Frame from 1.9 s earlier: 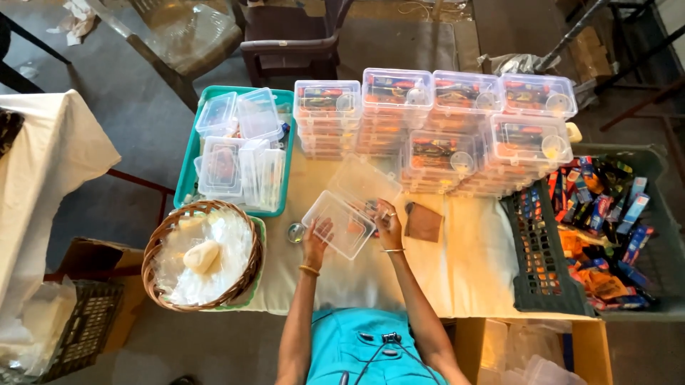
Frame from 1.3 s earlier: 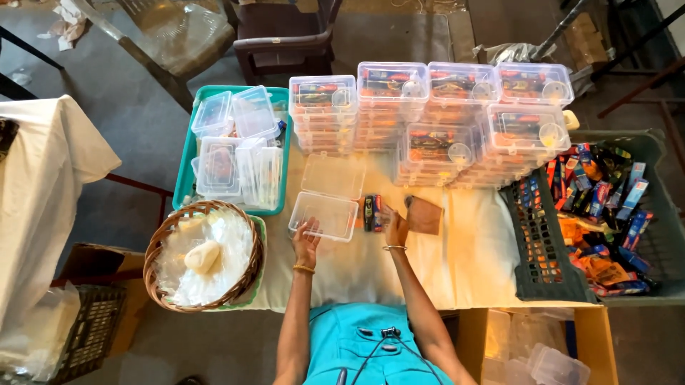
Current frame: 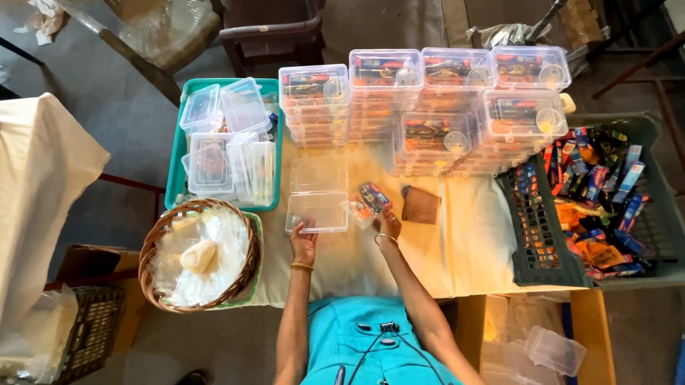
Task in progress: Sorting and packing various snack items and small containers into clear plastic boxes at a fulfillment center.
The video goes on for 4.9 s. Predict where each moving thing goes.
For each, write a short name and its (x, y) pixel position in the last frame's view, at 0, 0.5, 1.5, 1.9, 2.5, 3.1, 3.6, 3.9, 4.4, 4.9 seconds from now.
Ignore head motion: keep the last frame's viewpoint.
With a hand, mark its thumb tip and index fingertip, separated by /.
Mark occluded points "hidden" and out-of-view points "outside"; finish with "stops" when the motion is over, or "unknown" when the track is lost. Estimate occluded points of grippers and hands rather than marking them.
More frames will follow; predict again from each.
clear plastic hinged box: (317, 213) (339, 215) (350, 214) stops
bunch of colorful snack packets: (369, 202) (390, 196) (350, 213) stops
left hand: (300, 223)/(301, 217) (318, 219)/(302, 219) (317, 223)/(313, 219) (332, 219)/(334, 204) (333, 226)/(341, 206) (331, 226)/(334, 209) (329, 222)/(333, 205) (337, 232)/(334, 205) (331, 222)/(333, 207) (323, 221)/(322, 213)
right hand: (379, 212)/(381, 214) (407, 207)/(406, 207) (371, 210)/(369, 209) (366, 213)/(365, 212) (355, 217)/(357, 191) (359, 217)/(350, 201) (359, 221)/(354, 204) (364, 224)/(358, 204) (365, 216)/(355, 207) (363, 218)/(365, 217)

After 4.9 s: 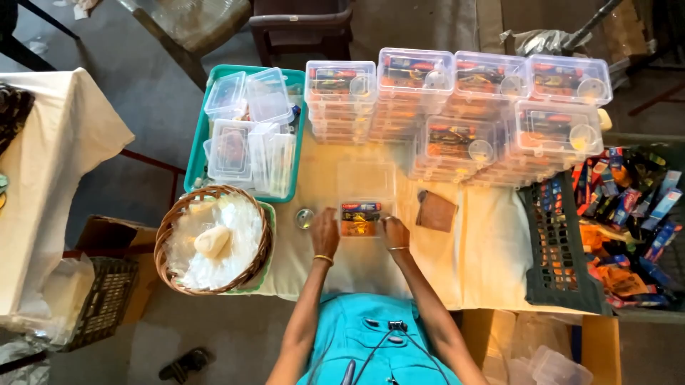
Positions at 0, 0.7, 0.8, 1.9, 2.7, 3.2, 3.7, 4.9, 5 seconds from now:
clear plastic hinged box: (363, 218) (363, 218) (363, 218) (364, 216) (370, 217) (370, 215) (368, 210) (461, 130) (461, 132)
bunch of colorful snack packets: (361, 218) (362, 217) (354, 213) (360, 215) (360, 218) (363, 214) (362, 209) (454, 128) (453, 131)
small round lidded cup: (305, 218) hidden hidden (384, 226) (388, 226) (388, 223) (386, 219) (485, 141) (486, 142)
left hand: (337, 220)/(336, 213) (343, 221)/(352, 202) (367, 222)/(375, 206) (378, 245)/(383, 230) (381, 238)/(379, 224) (343, 223)/(336, 217) (351, 220)/(340, 212) (440, 144)/(421, 135) (432, 150)/(415, 139)
right hand: (377, 222)/(380, 220) (374, 227)/(376, 218) (378, 226)/(379, 220) (398, 192)/(400, 187) (407, 200)/(400, 202) (393, 223)/(399, 216) (392, 219)/(396, 220) (387, 229)/(387, 228) (390, 227)/(392, 223)

